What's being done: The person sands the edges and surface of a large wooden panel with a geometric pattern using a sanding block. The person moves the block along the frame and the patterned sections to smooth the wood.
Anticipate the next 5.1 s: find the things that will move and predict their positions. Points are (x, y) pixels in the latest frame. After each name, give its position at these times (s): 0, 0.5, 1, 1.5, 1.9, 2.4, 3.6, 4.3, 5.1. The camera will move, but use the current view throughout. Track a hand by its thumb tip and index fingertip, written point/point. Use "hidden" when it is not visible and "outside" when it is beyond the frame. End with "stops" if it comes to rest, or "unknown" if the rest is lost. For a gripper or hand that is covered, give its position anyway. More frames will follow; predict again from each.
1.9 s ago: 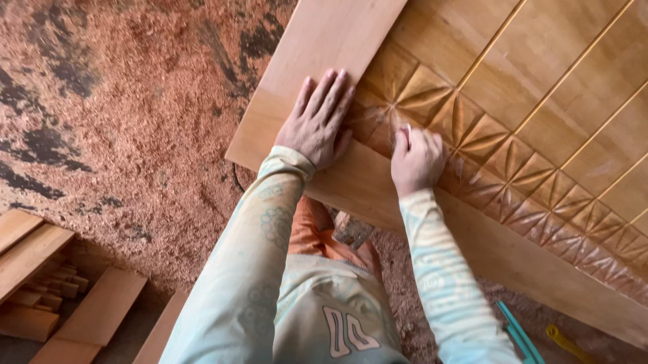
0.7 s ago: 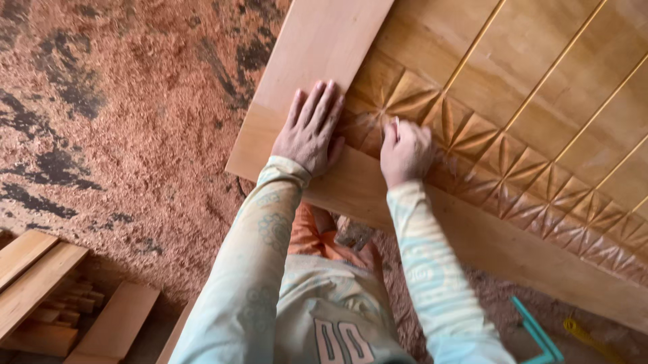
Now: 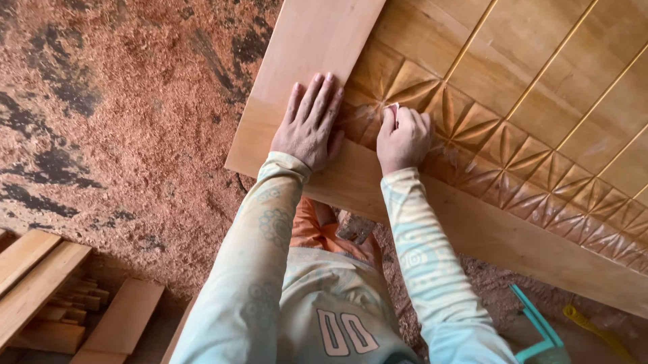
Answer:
small reddish-brown sanding block: (393, 110) (392, 122) (392, 115) (391, 108) (423, 115) (388, 132) (377, 110) (395, 56) (387, 82)
left hand: (339, 132)/(336, 87) (338, 132)/(337, 86) (338, 129)/(336, 84) (335, 127)/(334, 81) (336, 128)/(333, 81) (335, 127)/(333, 79) (310, 86)/(332, 37) (326, 61)/(322, 8) (327, 58)/(323, 4)
right hand: (387, 109)/(392, 120) (387, 120)/(391, 122) (385, 115)/(391, 127) (385, 105)/(391, 118) (426, 107)/(423, 124) (382, 132)/(394, 140) (370, 112)/(372, 125) (392, 54)/(388, 65) (383, 78)/(379, 90)

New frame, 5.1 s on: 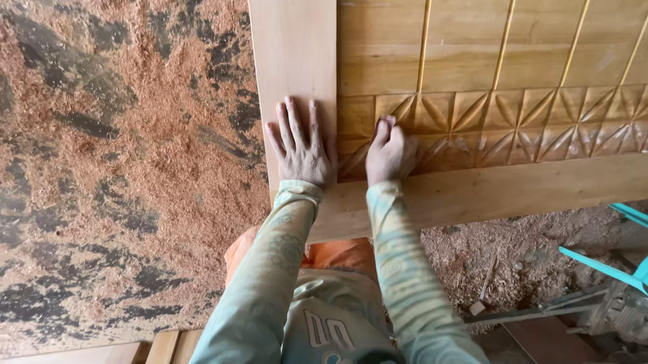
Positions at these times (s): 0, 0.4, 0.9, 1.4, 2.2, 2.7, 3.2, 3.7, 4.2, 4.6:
small reddish-brown sanding block: (386, 122) (373, 119) hidden hidden hidden hidden hidden hidden hidden hidden
left hand: (330, 136)/(311, 102) (340, 158)/(330, 116) (372, 159)/(381, 130) (377, 154)/(392, 125) (384, 145)/(405, 114) (369, 157)/(386, 127) (372, 151)/(386, 121) (372, 180)/(384, 151) (390, 182)/(397, 152) (410, 183)/(405, 145)
right hand: (381, 122)/(383, 131) (385, 118)/(389, 133) (457, 143)/(492, 132) (455, 143)/(492, 132) (454, 146)/(491, 133) (454, 149)/(491, 137) (454, 153)/(489, 141) stops

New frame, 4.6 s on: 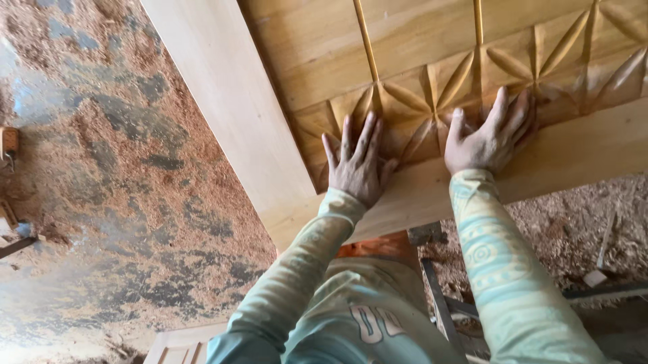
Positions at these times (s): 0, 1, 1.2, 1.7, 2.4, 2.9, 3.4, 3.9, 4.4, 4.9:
small reddish-brown sanding block: hidden (353, 107) (356, 122) (353, 109) (359, 105) (356, 111) (365, 104) (360, 105) (361, 117) (361, 113)
left hand: (397, 162)/(379, 119) (224, 97)/(173, 90) (224, 95)/(174, 89) (221, 95)/(172, 90) (222, 95)/(174, 89) (220, 94)/(171, 89) (221, 95)/(172, 91) (221, 95)/(170, 91) (223, 91)/(174, 86) (224, 88)/(173, 81)
right hand: (457, 111)/(505, 84) (325, 148)/(360, 105) (327, 152)/(363, 107) (344, 130)/(358, 97) (343, 128)/(359, 100) (356, 128)/(355, 104) (366, 120)/(379, 99) (341, 144)/(358, 111) (333, 155)/(368, 112) (326, 151)/(365, 106)

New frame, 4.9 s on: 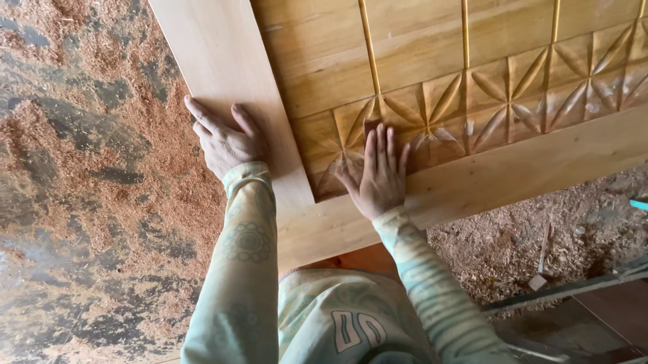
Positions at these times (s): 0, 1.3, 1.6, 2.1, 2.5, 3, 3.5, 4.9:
small reddish-brown sanding block: (372, 130) hidden (366, 128) (371, 151) (399, 134) (374, 137) (376, 120) (358, 136)
right hand: (337, 166)/(375, 124) (334, 150)/(374, 107) (333, 153)/(375, 111) (360, 154)/(373, 133) (398, 139)/(403, 128) (364, 148)/(379, 127) (368, 133)/(379, 111) (360, 153)/(362, 130)

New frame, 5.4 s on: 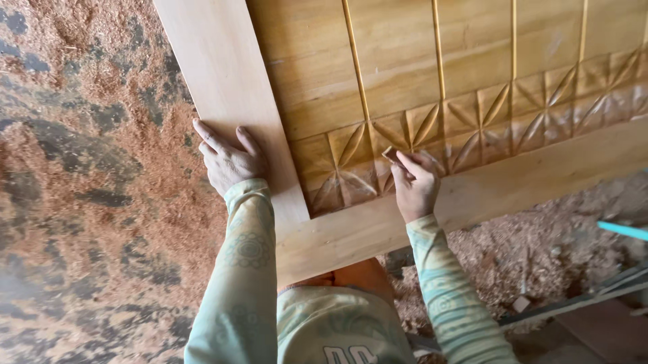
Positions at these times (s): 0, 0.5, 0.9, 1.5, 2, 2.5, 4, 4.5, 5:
small reddish-brown sanding block: (393, 158) (370, 153) (351, 155) (365, 156) (356, 158) (361, 158) (361, 159) (373, 156) (354, 170)
left hand: (242, 129)/(191, 121) (246, 130)/(197, 126) (266, 159)/(223, 162) (273, 154)/(229, 154) stops
right hand: (397, 164)/(400, 152) (372, 155)/(375, 147) (356, 158)/(356, 151) (369, 157)/(366, 149) (362, 161)/(361, 150) (361, 161)/(360, 152) (364, 164)/(364, 147) (372, 164)/(379, 154) (358, 174)/(363, 161)

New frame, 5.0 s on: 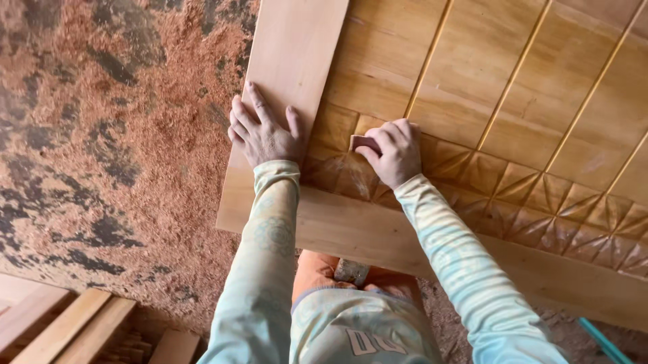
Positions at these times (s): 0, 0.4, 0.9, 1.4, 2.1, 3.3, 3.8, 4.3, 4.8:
small reddish-brown sanding block: (361, 144) (361, 150) (402, 175) (407, 170) (399, 132) (395, 116) (373, 131) (369, 131) (362, 146)
left hand: (292, 111)/(246, 84) (291, 108)/(247, 80) (293, 110)/(248, 86) (322, 140)/(308, 96) (359, 79)/(369, 26) (349, 61)/(361, 6) (338, 70)/(343, 11) (333, 65)/(340, 6) (333, 66)/(344, 8)
right hand: (363, 151)/(376, 140) (364, 154)/(375, 148) (401, 176)/(409, 171) (391, 174)/(412, 167) (368, 130)/(403, 130) (373, 113)/(397, 115) (368, 134)/(363, 138) (366, 134)/(368, 135) (361, 150)/(365, 146)

